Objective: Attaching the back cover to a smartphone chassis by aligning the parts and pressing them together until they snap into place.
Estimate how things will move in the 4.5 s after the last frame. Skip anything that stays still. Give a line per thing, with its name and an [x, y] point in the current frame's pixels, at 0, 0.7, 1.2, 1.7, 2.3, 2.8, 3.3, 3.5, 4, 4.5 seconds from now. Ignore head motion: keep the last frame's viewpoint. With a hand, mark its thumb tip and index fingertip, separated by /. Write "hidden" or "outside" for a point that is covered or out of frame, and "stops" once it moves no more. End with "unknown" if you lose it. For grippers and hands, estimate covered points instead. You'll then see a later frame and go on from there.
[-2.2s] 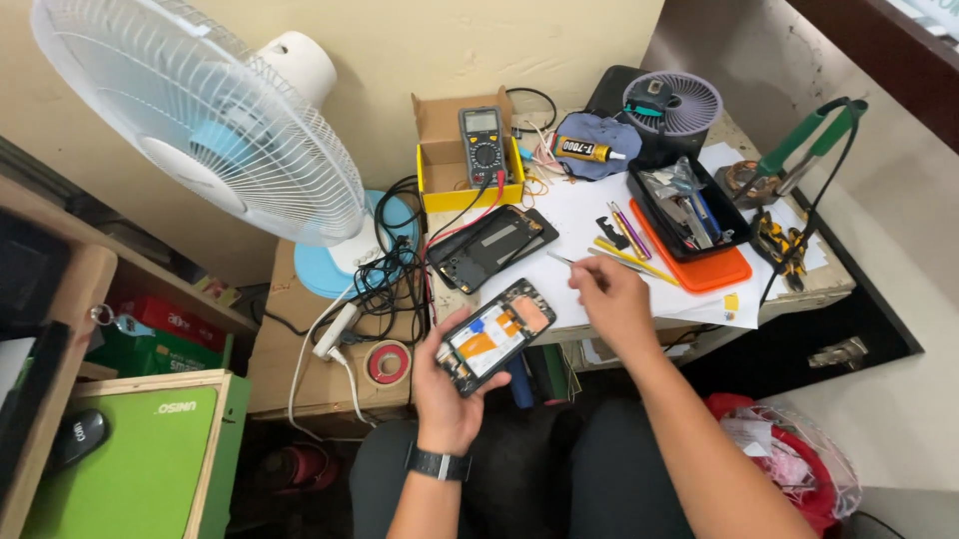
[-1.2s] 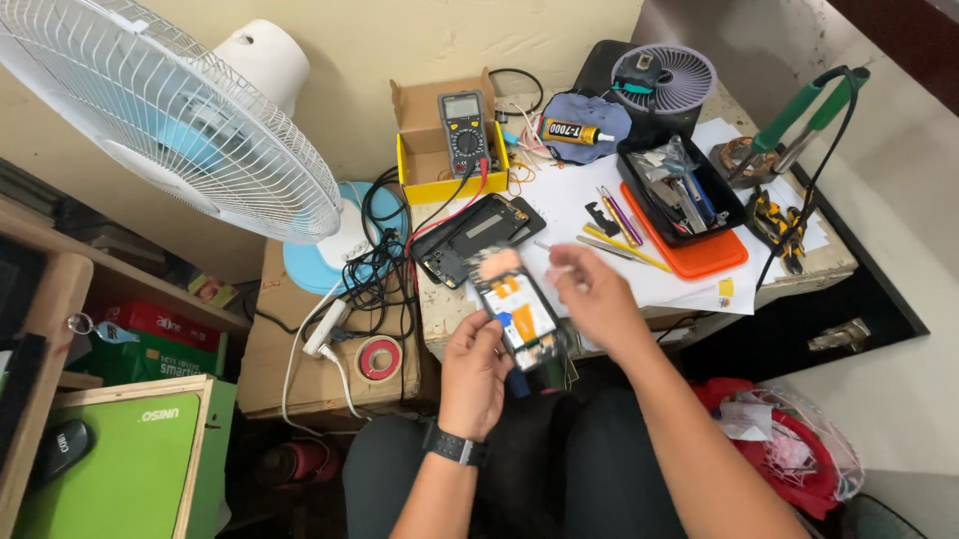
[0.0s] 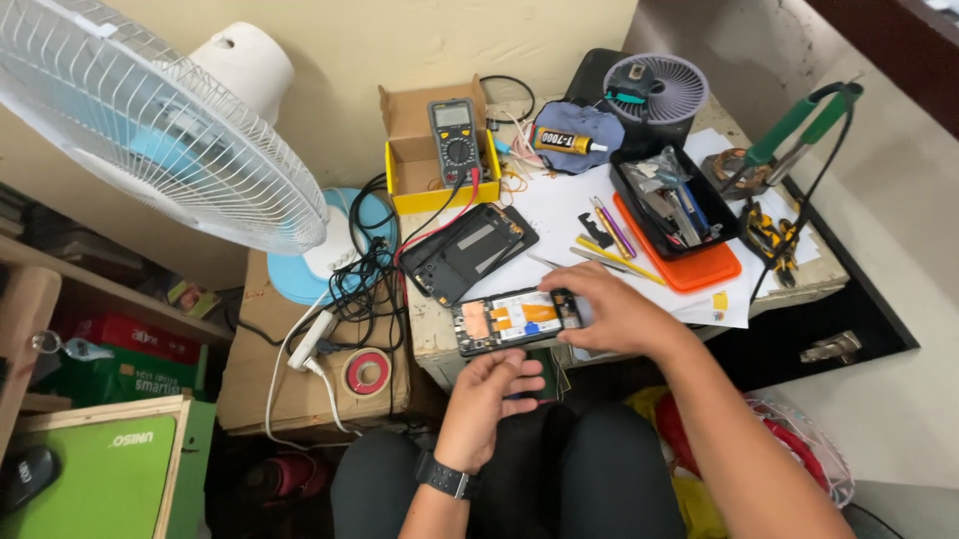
small black plastic phone part: [593, 229] [593, 229] [593, 229] [593, 229] [593, 229] [593, 229] [593, 229] [594, 220] [596, 200] [591, 225]
left hand: [517, 355]/[527, 353] [521, 403]/[526, 400] outside outside [563, 511]/[554, 504] [535, 491]/[526, 493] [516, 437]/[518, 439] [517, 368]/[522, 359] [562, 332]/[558, 301] [561, 339]/[550, 289]
right hand: [566, 340]/[540, 291] [553, 328]/[546, 298] [579, 415]/[564, 405] [543, 462]/[521, 455] [548, 391]/[528, 384] [621, 312]/[607, 309] [602, 228]/[598, 231] [591, 227]/[604, 232] [604, 228]/[606, 231] [595, 236]/[587, 241]

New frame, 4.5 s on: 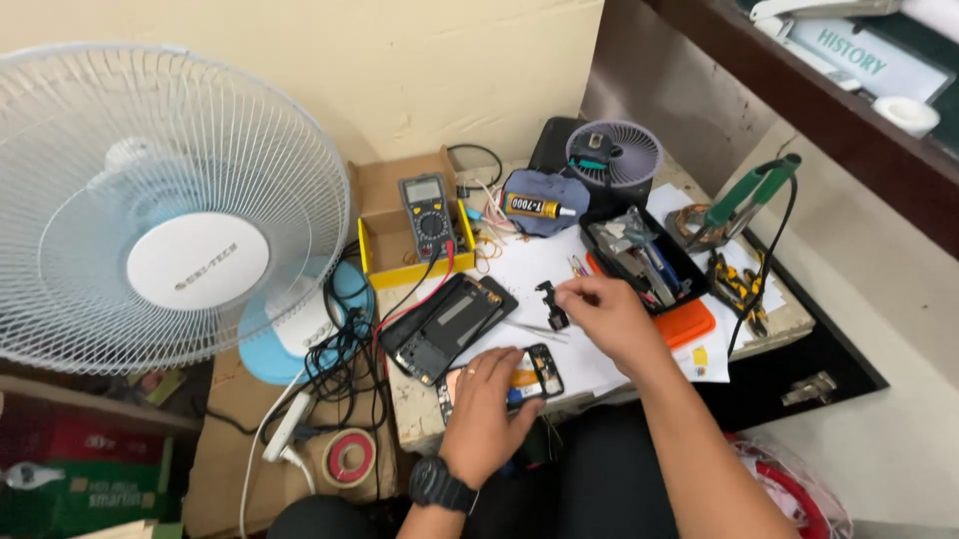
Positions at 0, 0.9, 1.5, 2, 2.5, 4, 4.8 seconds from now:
small black plastic phone part: [553, 305] [543, 407] [542, 388] stops
left hand: [538, 401]/[523, 351] [531, 343]/[535, 335] [526, 372]/[527, 340] [536, 409]/[527, 350] stops
right hand: [562, 295]/[555, 299] [568, 372]/[549, 354] [563, 381]/[567, 361] [545, 387]/[546, 374] [547, 389]/[545, 375] [560, 402]/[550, 384] [563, 404]/[549, 387]

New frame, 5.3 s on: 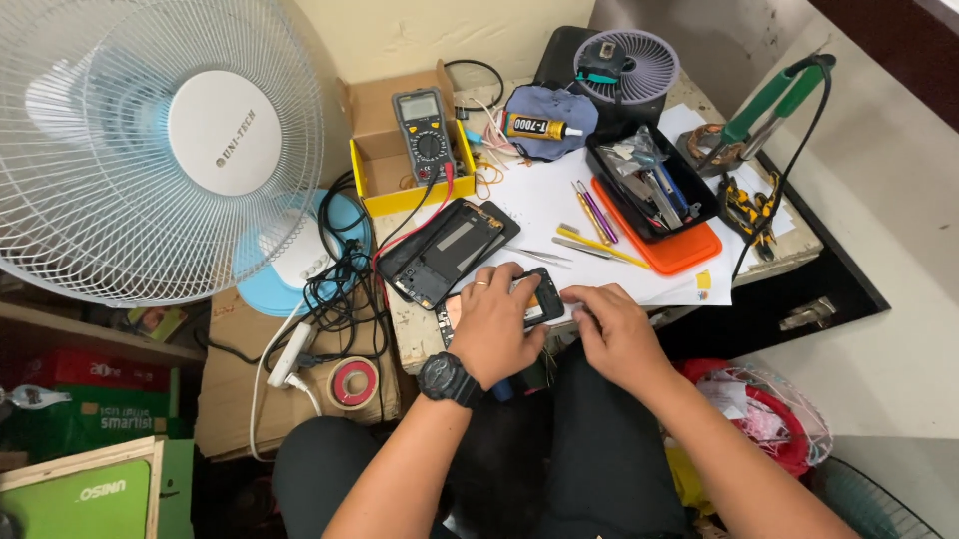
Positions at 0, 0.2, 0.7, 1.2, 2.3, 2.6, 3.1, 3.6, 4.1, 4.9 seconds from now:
left hand: [543, 331]/[536, 281] [543, 332]/[536, 283] [529, 342]/[525, 272] [528, 349]/[530, 271] [534, 350]/[523, 275] [522, 360]/[503, 272] [466, 374]/[437, 312] [463, 367]/[441, 325] [451, 352]/[435, 324] [421, 307]/[421, 306]
right hand: [578, 314]/[561, 297] [565, 324]/[554, 311] [566, 323]/[554, 307] [566, 270]/[558, 261] [556, 313]/[542, 294] [573, 307]/[559, 295] [552, 302]/[555, 278] [551, 304]/[553, 284] [566, 313]/[553, 287] [572, 301]/[560, 294]

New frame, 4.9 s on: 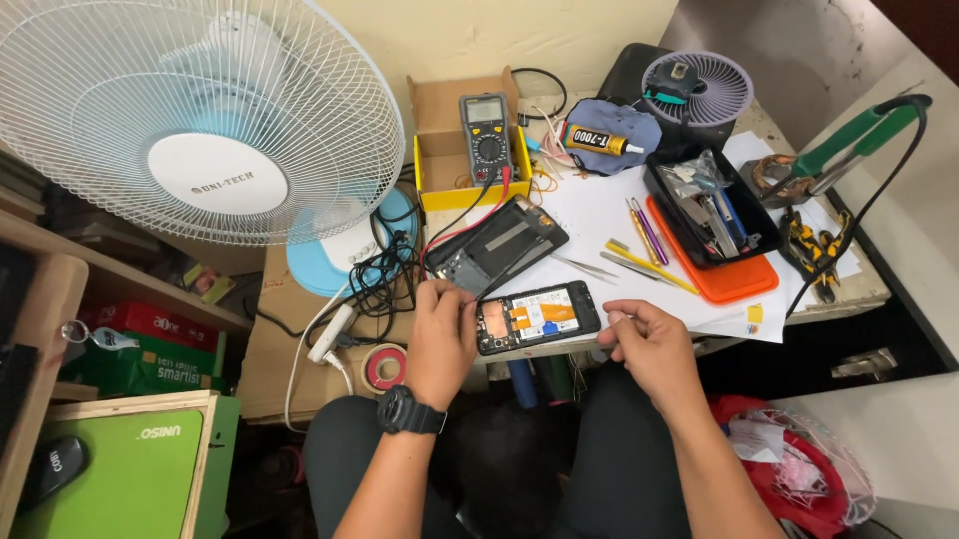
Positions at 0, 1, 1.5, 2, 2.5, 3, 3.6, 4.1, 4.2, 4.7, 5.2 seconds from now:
black phone back frame with cutout: [496, 250] [531, 262] [539, 281] [542, 305] [540, 316] [537, 321] [539, 315] [548, 294] [550, 295] [544, 307] [541, 309]
left hand: [467, 303]/[467, 302] [471, 300]/[458, 278] [465, 304]/[470, 292] [477, 318]/[470, 303] [473, 327]/[472, 313] [463, 321]/[470, 319] [465, 315]/[472, 310] [482, 316]/[483, 304] [482, 317]/[485, 305] [469, 313]/[476, 307] [461, 305]/[470, 308]
right hand: [616, 317]/[605, 308] [602, 264]/[601, 247] [612, 280]/[605, 255] [606, 322]/[604, 279] [603, 336]/[605, 290] [597, 336]/[598, 295] [598, 332]/[606, 286] [615, 312]/[632, 277] [617, 313]/[635, 279] [610, 321]/[625, 286] [603, 327]/[618, 290]

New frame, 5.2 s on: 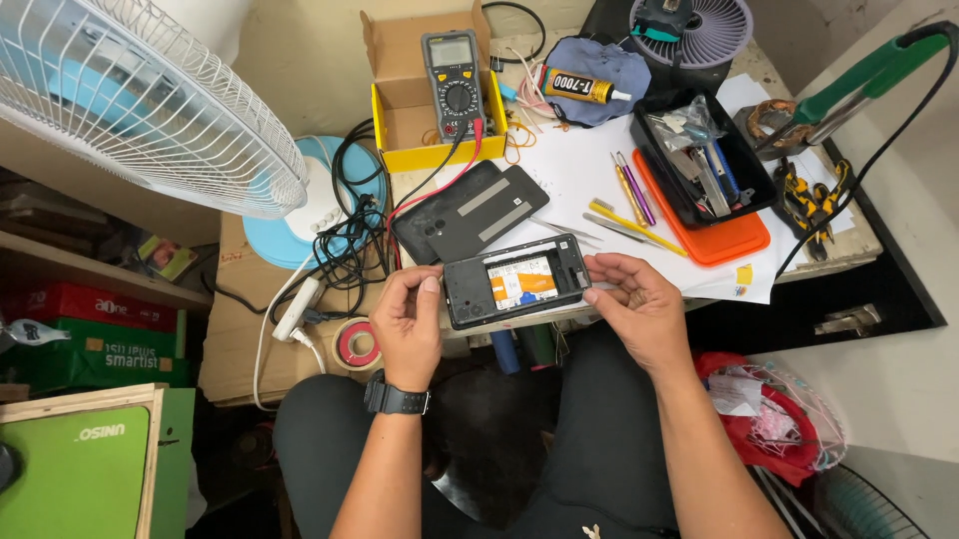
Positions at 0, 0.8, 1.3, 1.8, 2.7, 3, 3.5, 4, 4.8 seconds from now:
opened smartphone chassis with exposed battery: [517, 289] [517, 289] [517, 289] [517, 289] [517, 289] [517, 289] [512, 285] [508, 291] [512, 313]
black phone back frame with cutout: [517, 279] [517, 273] [515, 273] [514, 275] [513, 276] [512, 285] [512, 286] [508, 291] [511, 312]
left hand: [429, 278]/[438, 280] [423, 278]/[434, 264] [422, 277]/[434, 264] [416, 280]/[432, 270] [415, 281]/[433, 275] [416, 283]/[436, 277] [425, 290]/[429, 276] [449, 329]/[442, 314] [418, 357]/[502, 349]
right hand: [584, 294]/[599, 254] [585, 287]/[600, 251] [588, 281]/[601, 249] [583, 288]/[598, 253] [579, 295]/[591, 261] [581, 301]/[589, 269] [582, 298]/[586, 265] [543, 323]/[510, 259] [542, 353]/[523, 284]

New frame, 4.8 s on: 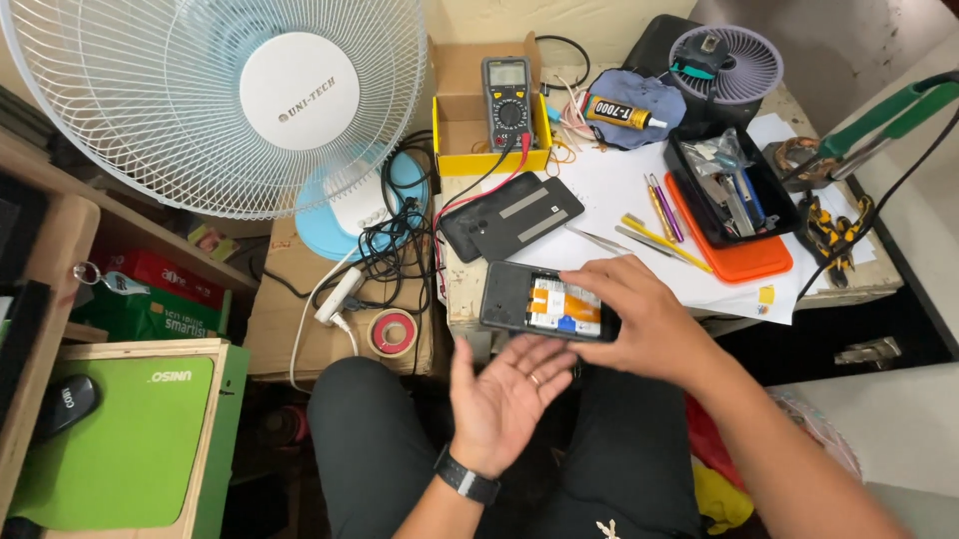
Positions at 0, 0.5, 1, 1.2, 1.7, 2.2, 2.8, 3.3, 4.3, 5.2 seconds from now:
opened smartphone chassis with exposed battery: [548, 304] [529, 325] [522, 329] [528, 334] [522, 343] [525, 350] [514, 372] stops
black phone back frame with cutout: [548, 302] [528, 324] [548, 289] [563, 287] [593, 287] [588, 301] [590, 325] [590, 327] [610, 325] [611, 330]
small black plastic phone part: hidden hidden [570, 371] [574, 375] [563, 389] [565, 396] [547, 433] stops
left hand: [459, 337]/[536, 337] [419, 311]/[503, 274] [422, 300]/[512, 274] [435, 302]/[518, 277] [444, 303]/[516, 286] [452, 298]/[520, 290] [458, 313]/[522, 314] [457, 316]/[520, 318] [449, 317]/[514, 308] [451, 316]/[517, 306]
right hand: [574, 343]/[563, 276] [544, 374]/[546, 301] [577, 328]/[564, 281] [597, 310]/[572, 273] [632, 298]/[584, 264] [625, 316]/[582, 273] [639, 324]/[575, 298] [641, 324]/[570, 306] [653, 303]/[585, 302] [649, 305]/[586, 304]

